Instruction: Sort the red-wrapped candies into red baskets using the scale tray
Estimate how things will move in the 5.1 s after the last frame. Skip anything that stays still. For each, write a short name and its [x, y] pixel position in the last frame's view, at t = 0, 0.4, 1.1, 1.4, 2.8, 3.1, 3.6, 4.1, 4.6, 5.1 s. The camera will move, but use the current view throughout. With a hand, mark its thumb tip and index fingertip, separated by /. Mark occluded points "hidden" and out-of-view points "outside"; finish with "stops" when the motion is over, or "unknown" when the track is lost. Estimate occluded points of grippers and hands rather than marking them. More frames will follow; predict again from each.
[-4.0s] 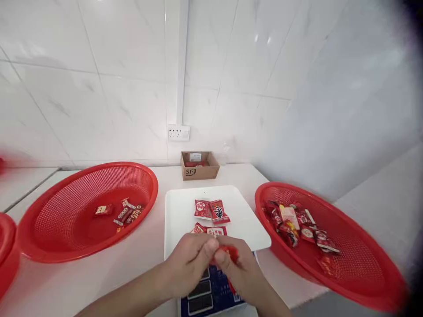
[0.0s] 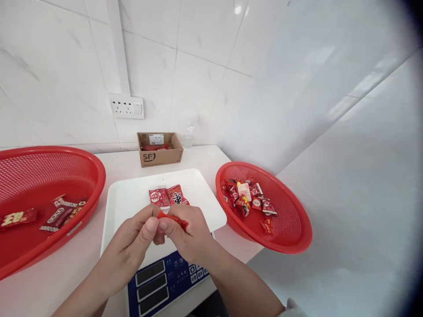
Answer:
orange-red candy with gold lettering: [171, 219] [167, 219] [158, 218] [166, 221] [171, 216] [167, 228] [168, 227] [163, 221] [157, 219] [147, 225]
orange-red candy with gold lettering: hidden [177, 254] [170, 254] [168, 255] [172, 252] [169, 269] [166, 267] [171, 256] [167, 257] [156, 272]
left hand: [157, 215]/[158, 238] [166, 223]/[164, 239] [158, 217]/[154, 225] [157, 219]/[162, 229] [153, 208]/[157, 233] [170, 240]/[169, 199] [169, 233]/[179, 205] [164, 222]/[181, 209] [156, 219]/[158, 239] [141, 213]/[143, 245]
right hand: [155, 221]/[164, 240] [163, 212]/[163, 239] [157, 216]/[162, 239] [155, 225]/[159, 239] [160, 210]/[161, 237] [150, 225]/[167, 245] [152, 225]/[165, 243] [169, 211]/[161, 240] [162, 216]/[164, 241] [152, 224]/[149, 256]

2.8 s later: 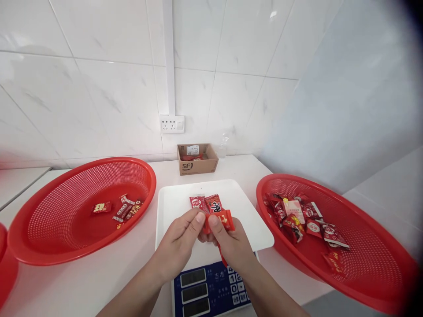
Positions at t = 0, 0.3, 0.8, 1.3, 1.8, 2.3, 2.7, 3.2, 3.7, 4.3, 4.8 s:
orange-red candy with gold lettering: [220, 222] [219, 232] [219, 232] [213, 225] [208, 222] [200, 226] [201, 225] [197, 214] [184, 214] [194, 227] [199, 222]
orange-red candy with gold lettering: [223, 257] [224, 272] [221, 269] [223, 261] [219, 261] [210, 272] [210, 272] [211, 271] [220, 263] stops
left hand: [206, 211]/[208, 235] [224, 244]/[216, 206] [222, 237]/[227, 213] [215, 226]/[228, 217] [208, 222]/[210, 241] [198, 214]/[197, 244] [200, 211]/[198, 243] [198, 210]/[208, 208] [191, 204]/[208, 219] [198, 209]/[204, 244] [204, 212]/[199, 228]
right hand: [211, 214]/[210, 240] [205, 226]/[218, 250] [206, 227]/[216, 247] [219, 216]/[211, 244] [212, 220]/[213, 245] [204, 226]/[201, 256] [197, 226]/[199, 253] [197, 223]/[199, 247] [211, 215]/[205, 233] [209, 216]/[203, 233] [209, 219]/[209, 236]

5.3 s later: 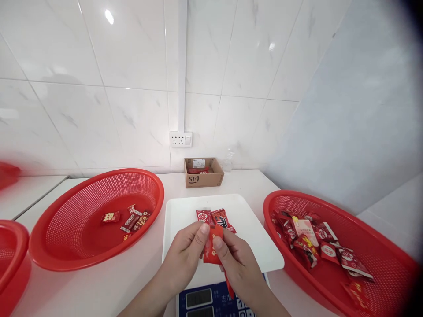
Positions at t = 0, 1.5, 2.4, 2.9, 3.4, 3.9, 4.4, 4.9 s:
orange-red candy with gold lettering: [213, 245] [212, 236] [203, 235] [189, 225] [193, 231] [200, 236] [225, 242] [233, 233]
orange-red candy with gold lettering: [229, 286] [233, 285] [230, 291] [232, 298] [231, 301] [230, 303] [233, 281] [228, 258]
left hand: [210, 223]/[204, 249] [218, 231]/[215, 248] [218, 232]/[214, 244] [204, 218]/[216, 226] [188, 211]/[210, 231] [202, 216]/[220, 220] [212, 227]/[224, 219] [233, 265]/[245, 245]
right hand: [211, 236]/[207, 251] [217, 231]/[217, 246] [211, 237]/[207, 248] [213, 242]/[203, 241] [211, 242]/[205, 254] [203, 246]/[196, 248] [220, 236]/[217, 247] [232, 230]/[226, 238]

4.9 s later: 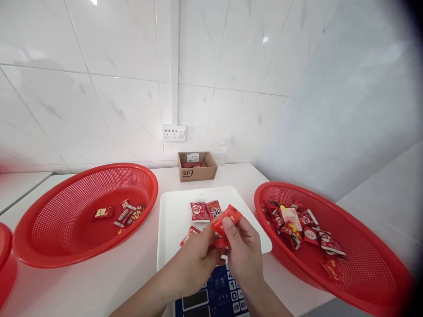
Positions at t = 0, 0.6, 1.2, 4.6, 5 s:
orange-red candy with gold lettering: [226, 220] [233, 205] [240, 213] hidden [283, 233]
orange-red candy with gold lettering: [221, 244] [191, 210] [187, 212] hidden hidden
red plastic basket: [5, 260] [5, 260] [5, 260] outside [69, 281]
left hand: [226, 250]/[237, 232] [189, 201]/[200, 202] [184, 198]/[197, 206] [133, 240]/[121, 208] [154, 247]/[152, 207]
right hand: [225, 218]/[220, 225] [231, 203]/[231, 197] [242, 205]/[235, 211] unknown

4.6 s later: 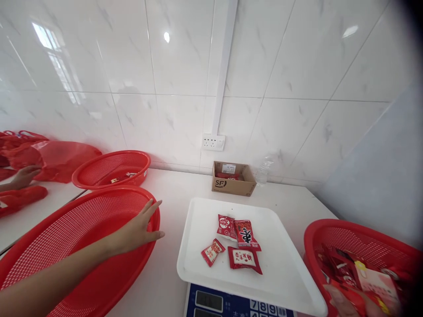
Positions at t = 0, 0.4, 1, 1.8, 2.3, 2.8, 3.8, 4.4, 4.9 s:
orange-red candy with gold lettering: hidden [349, 297] [345, 297] stops
red candy packet with round white logo: [227, 226] [227, 226] [227, 226] [235, 230] hidden hidden hidden hidden hidden
red candy packet with black character: [247, 234] [247, 234] [247, 234] [247, 234] [247, 234] [247, 234] [247, 234] [249, 222] [214, 218]
red plastic basket: [79, 255] [120, 240] stops
left hand: [163, 229]/[159, 199] [178, 242]/[182, 205] [220, 259]/[226, 249] [222, 242]/[242, 234] [188, 211]/[188, 211] [204, 236]/[215, 231] unknown

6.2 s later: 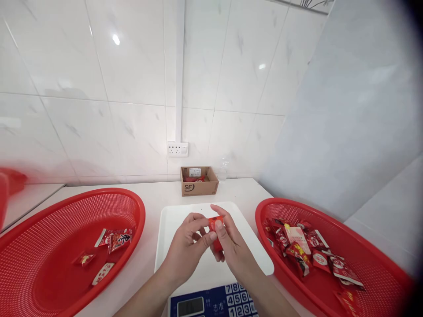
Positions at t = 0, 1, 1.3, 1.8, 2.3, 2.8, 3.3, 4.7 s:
orange-red candy with gold lettering: [216, 225] [212, 230] [205, 239] [203, 239] [209, 245] [205, 240] [208, 238] [208, 231]
left hand: [218, 230]/[222, 231] [193, 216]/[196, 217] [206, 233]/[205, 238] [209, 234]/[204, 250] [213, 239]/[210, 259] [206, 230]/[203, 248] [203, 229]/[197, 252] [197, 222]/[196, 242]
right hand: [219, 216]/[210, 208] [206, 225]/[208, 204] [201, 240]/[204, 211] [206, 240]/[206, 262] [203, 247]/[204, 275] [209, 236]/[207, 253] [214, 232]/[217, 249] [213, 226]/[210, 245]

